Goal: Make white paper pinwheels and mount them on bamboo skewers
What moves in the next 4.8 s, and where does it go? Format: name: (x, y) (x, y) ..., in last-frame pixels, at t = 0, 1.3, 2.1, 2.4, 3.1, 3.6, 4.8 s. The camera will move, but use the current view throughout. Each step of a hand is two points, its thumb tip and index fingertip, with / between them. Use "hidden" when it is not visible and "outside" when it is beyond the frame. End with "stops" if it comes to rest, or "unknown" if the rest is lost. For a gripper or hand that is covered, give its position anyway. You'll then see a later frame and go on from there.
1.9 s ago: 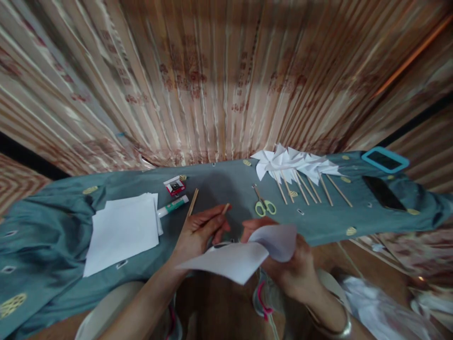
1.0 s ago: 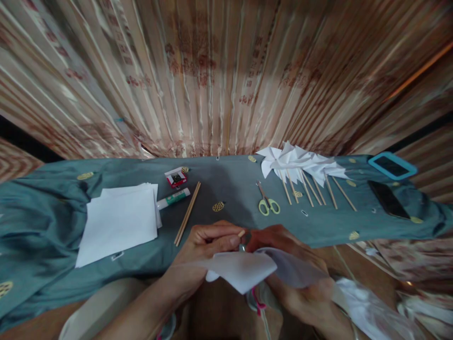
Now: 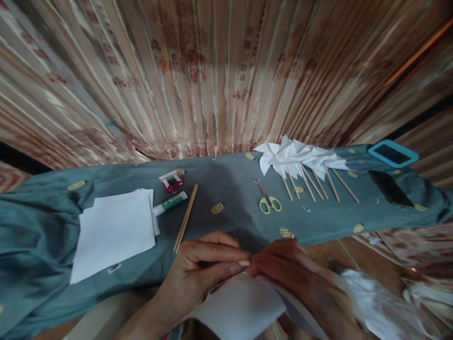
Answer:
white paper pinwheel: (244, 307) (226, 235) (228, 233) (231, 245) (236, 269) (236, 278) (233, 285)
bamboo skewer: (243, 263) hidden hidden (229, 227) (233, 244) (234, 247) (229, 249)
left hand: (248, 265)/(253, 261) (222, 230)/(220, 232) (234, 236)/(233, 233) (234, 237)/(233, 229) (235, 247)/(236, 241) (238, 250)/(239, 243) (232, 250)/(236, 248)
right hand: (266, 311)/(246, 268) (231, 233)/(227, 222) (232, 230)/(232, 231) (238, 241)/(233, 235) (255, 273)/(239, 248) (254, 276)/(240, 248) (244, 273)/(234, 242)

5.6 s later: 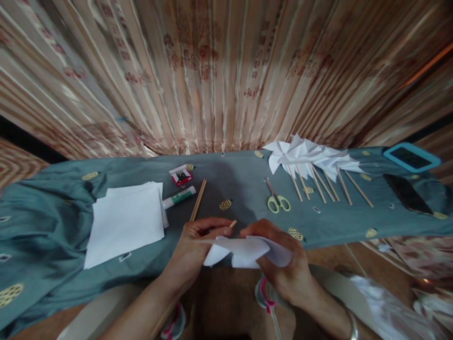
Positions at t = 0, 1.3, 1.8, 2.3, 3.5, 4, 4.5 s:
white paper pinwheel: (244, 251) (246, 262) (246, 264) (245, 269) (246, 266) (246, 272) (246, 273)
bamboo skewer: (231, 225) (243, 238) (242, 238) (237, 231) (242, 240) stops
left hand: (236, 231)/(232, 228) (245, 242)/(246, 239) (246, 242)/(244, 241) (244, 238)/(240, 234) (246, 241)/(241, 245) (248, 245)/(241, 247) (248, 246)/(240, 248)
right hand: (252, 246)/(242, 238) (262, 261)/(248, 240) (262, 263)/(249, 240) (260, 267)/(248, 242) (263, 267)/(249, 241) (262, 274)/(249, 240) (261, 276)/(248, 242)

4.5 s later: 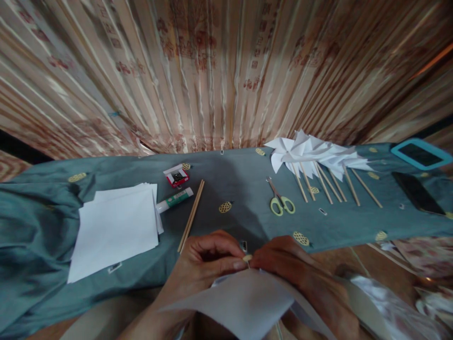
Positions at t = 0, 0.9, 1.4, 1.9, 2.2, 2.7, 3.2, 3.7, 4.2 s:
white paper pinwheel: (251, 302) (251, 302) (252, 307) (260, 306) (253, 285) (259, 245) (254, 227) (261, 230) (255, 252)
bamboo skewer: (246, 259) (246, 259) (248, 260) (251, 255) (249, 248) (252, 229) (251, 226) (251, 223) (250, 220)
left hand: (253, 265)/(243, 266) (253, 265)/(244, 264) (251, 264)/(246, 265) (253, 257)/(250, 263) (251, 250)/(246, 255) (254, 234)/(248, 232) (250, 226)/(248, 223) (255, 231)/(251, 225) (253, 229)/(246, 221)
right hand: (269, 304)/(253, 262) (271, 302)/(252, 262) (272, 295)/(255, 260) (272, 283)/(260, 247) (265, 271)/(251, 247) (262, 242)/(249, 229) (255, 226)/(252, 227) (260, 230)/(257, 224) (266, 247)/(261, 239)

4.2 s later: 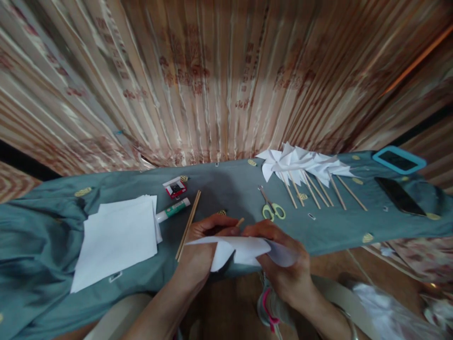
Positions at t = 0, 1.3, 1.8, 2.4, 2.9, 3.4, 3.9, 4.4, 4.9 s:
white paper pinwheel: (242, 251) (251, 262) (254, 263) (250, 249) (238, 237) (235, 233) (235, 231) (238, 227) (236, 227)
bamboo skewer: (239, 224) (246, 236) (247, 236) (243, 231) hidden hidden hidden hidden hidden
left hand: (241, 231)/(235, 225) (248, 240)/(245, 238) (248, 240)/(245, 237) (246, 236)/(239, 234) (238, 235)/(235, 226) (242, 232)/(237, 229) (240, 230)/(236, 228) (237, 230)/(235, 228) (233, 233)/(230, 249)
right hand: (252, 246)/(246, 240) (267, 258)/(254, 241) (262, 260)/(252, 242) (253, 244)/(247, 224) (243, 236)/(239, 229) (241, 230)/(237, 222) (240, 228)/(237, 223) (241, 227)/(242, 230) (239, 226)/(237, 225)

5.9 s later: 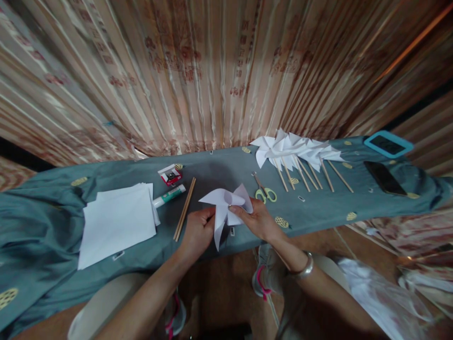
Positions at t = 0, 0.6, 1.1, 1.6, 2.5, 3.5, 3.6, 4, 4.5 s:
white paper pinwheel: (228, 208) (227, 206) (227, 205) (227, 203) (230, 209) (218, 188) (213, 181) (197, 167) (213, 141)
bamboo skewer: hidden (176, 249) (175, 247) (176, 247) hidden (202, 236) (206, 225) (210, 211) (214, 192)
left hand: (222, 214)/(227, 223) (216, 213)/(224, 222) (215, 212)/(221, 222) (216, 211)/(225, 216) (221, 218)/(228, 228) (221, 199)/(220, 199) (216, 195)/(213, 194) (206, 181)/(202, 177) (214, 190)/(213, 184)
right hand: (230, 207)/(229, 210) (228, 205)/(227, 208) (228, 204)/(226, 206) (228, 203)/(229, 207) (230, 211)/(229, 211) (252, 182)/(255, 170) (260, 178)/(258, 172) (211, 226)/(209, 223) (214, 218)/(210, 218)

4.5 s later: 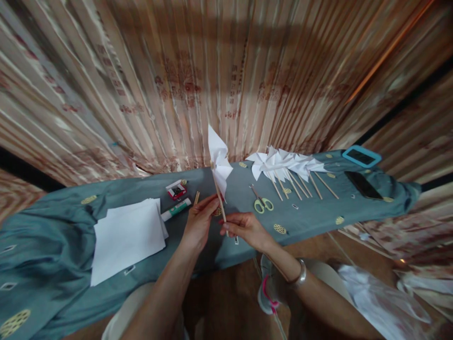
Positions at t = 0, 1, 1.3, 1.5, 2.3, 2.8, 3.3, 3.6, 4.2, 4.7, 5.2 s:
white paper pinwheel: (219, 161) (233, 165) (233, 169) (229, 163) (225, 163) (237, 168) (238, 171) (249, 178) (250, 178) (255, 179) (243, 175)
bamboo skewer: (221, 203) (228, 196) (226, 195) (226, 199) (226, 199) (235, 205) (236, 207) (242, 214) (244, 216) (245, 218) (238, 214)
left hand: (222, 200)/(220, 196) (231, 209)/(231, 205) (231, 208)/(230, 204) (232, 208)/(231, 204) (231, 210)/(229, 203) (241, 216)/(237, 210) (242, 217)/(239, 212) (247, 225)/(245, 219) (249, 226)/(247, 222) (249, 229)/(249, 224) (242, 222)/(243, 218)
right hand: (223, 225)/(218, 227) (224, 223)/(221, 229) (224, 223)/(220, 225) (224, 223)/(222, 224) (237, 208)/(233, 217) (260, 199)/(257, 182) (258, 202)/(248, 198) (278, 193)/(279, 171) (269, 198)/(270, 177) (269, 198)/(260, 194) (261, 211)/(254, 213)

